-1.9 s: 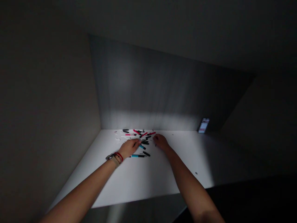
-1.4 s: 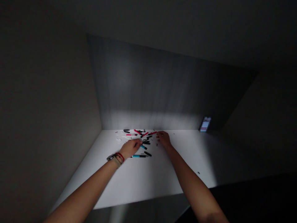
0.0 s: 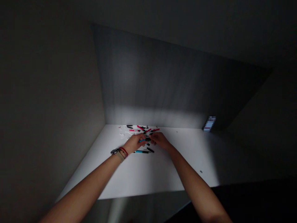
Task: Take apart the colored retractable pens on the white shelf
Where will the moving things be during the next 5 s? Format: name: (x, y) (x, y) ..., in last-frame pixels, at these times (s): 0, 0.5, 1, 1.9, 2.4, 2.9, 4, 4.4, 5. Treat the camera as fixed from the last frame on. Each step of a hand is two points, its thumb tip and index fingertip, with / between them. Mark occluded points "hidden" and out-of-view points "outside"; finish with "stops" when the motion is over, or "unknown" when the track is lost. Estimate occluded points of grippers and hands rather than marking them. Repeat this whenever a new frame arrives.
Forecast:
clear pen with light blue grip: (144, 141) (144, 140) (142, 138) (140, 136) (142, 139) (138, 135) (139, 134) (137, 133) (144, 136)
left hand: (148, 142)/(145, 141) (146, 141)/(145, 139) (144, 138)/(144, 139) (142, 136)/(142, 138) (145, 139)/(143, 142) (140, 135)/(141, 136) (141, 134)/(142, 131) (137, 127)/(135, 128) (143, 132)/(140, 133)
right hand: (149, 136)/(151, 141) (148, 138)/(149, 140) (148, 138)/(148, 136) (151, 136)/(151, 136) (148, 139)/(147, 138) (149, 141)/(150, 141) (158, 129)/(158, 130) (152, 136)/(152, 134) (150, 135)/(148, 137)

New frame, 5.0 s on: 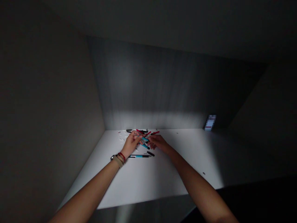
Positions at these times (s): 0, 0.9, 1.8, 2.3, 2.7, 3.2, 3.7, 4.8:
left hand: (142, 136)/(139, 137) (144, 144)/(144, 148) (141, 138)/(142, 144) (147, 144)/(146, 149) (143, 140)/(143, 144) (142, 140)/(145, 137) (146, 144)/(148, 145) (145, 156)/(144, 155)
right hand: (149, 138)/(147, 141) (151, 136)/(150, 135) (151, 138)/(152, 138) (147, 143)/(148, 144) (148, 142)/(150, 143) (149, 139)/(149, 140) (146, 141)/(147, 146) (157, 132)/(155, 134)

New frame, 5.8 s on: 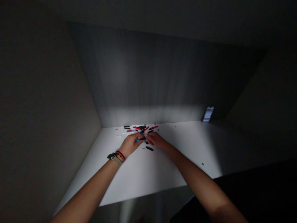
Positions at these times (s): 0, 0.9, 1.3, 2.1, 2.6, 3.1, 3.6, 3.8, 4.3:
light blue and black pen: (141, 140) (142, 138) (141, 139) (138, 134) (139, 136) (139, 135) (138, 134) (138, 134) (141, 140)
left hand: (144, 141)/(142, 140) (144, 139)/(146, 139) (144, 140)/(143, 137) (139, 136)/(140, 134) (142, 137)/(142, 136) (142, 137)/(142, 135) (140, 135)/(141, 134) (140, 134)/(141, 134) (144, 142)/(145, 139)
right hand: (144, 135)/(148, 142) (147, 132)/(152, 141) (146, 135)/(148, 138) (154, 126)/(154, 129) (160, 125)/(160, 128) (157, 133)/(159, 141) (154, 137)/(152, 139) (154, 132)/(154, 134) (147, 136)/(152, 143)

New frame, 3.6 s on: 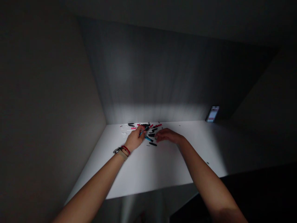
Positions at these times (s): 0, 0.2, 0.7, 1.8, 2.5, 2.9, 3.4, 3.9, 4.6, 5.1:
light blue and black pen: (143, 131) (143, 131) (146, 137) (147, 135) (148, 135) (148, 135) (147, 136) (146, 134) (143, 133) (143, 131)
left hand: (145, 132)/(145, 131) (145, 132)/(145, 131) (149, 139)/(150, 136) (149, 136)/(149, 136) (148, 134)/(148, 137) (148, 134)/(149, 135) (149, 137)/(150, 137) (146, 137)/(149, 135) (144, 135)/(145, 136) (143, 133)/(145, 135)
right hand: (159, 134)/(156, 137) (159, 129)/(159, 132) (152, 133)/(157, 141) (152, 132)/(153, 133) (151, 134)/(152, 132) (151, 135)/(150, 133) (150, 136)/(152, 135) (152, 134)/(152, 131) (157, 127)/(157, 128) unknown

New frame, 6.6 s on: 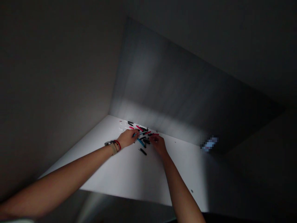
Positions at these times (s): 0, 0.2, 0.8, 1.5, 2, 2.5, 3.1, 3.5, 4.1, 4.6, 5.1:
light blue and black pen: (138, 134) (138, 135) (138, 132) (138, 130) (142, 135) (141, 134) (140, 133) (140, 134) (139, 133) (140, 132) (144, 136)
left hand: (139, 134)/(138, 137) (141, 135)/(137, 140) (136, 127)/(138, 130) (142, 129)/(141, 129) (144, 134)/(145, 134) (141, 131)/(136, 139) (141, 130)/(135, 139) (141, 130)/(136, 139) (139, 129)/(134, 138) (140, 130)/(137, 137) (144, 140)/(141, 144)

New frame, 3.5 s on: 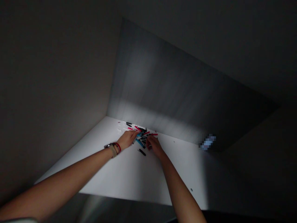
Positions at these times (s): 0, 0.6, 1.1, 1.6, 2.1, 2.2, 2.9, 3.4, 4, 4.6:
light blue and black pen: (139, 134) (138, 134) (139, 133) (143, 137) (146, 138) (145, 137) (148, 136) (147, 133) (152, 138) (151, 140)
left hand: (139, 131)/(134, 140) (138, 130)/(133, 139) (138, 130)/(136, 138) (143, 141)/(140, 145) (141, 141)/(142, 144) (141, 141)/(141, 144) (140, 140)/(139, 141) (141, 140)/(141, 138) (139, 135)/(138, 137) (140, 137)/(139, 139)
right hand: (148, 136)/(147, 142) (151, 134)/(151, 140) (150, 136)/(148, 138) (150, 136)/(150, 137) (153, 135)/(152, 136) (153, 135)/(152, 136) (154, 134)/(153, 133) (154, 134)/(153, 133) (157, 134)/(154, 132) (153, 137)/(152, 132)

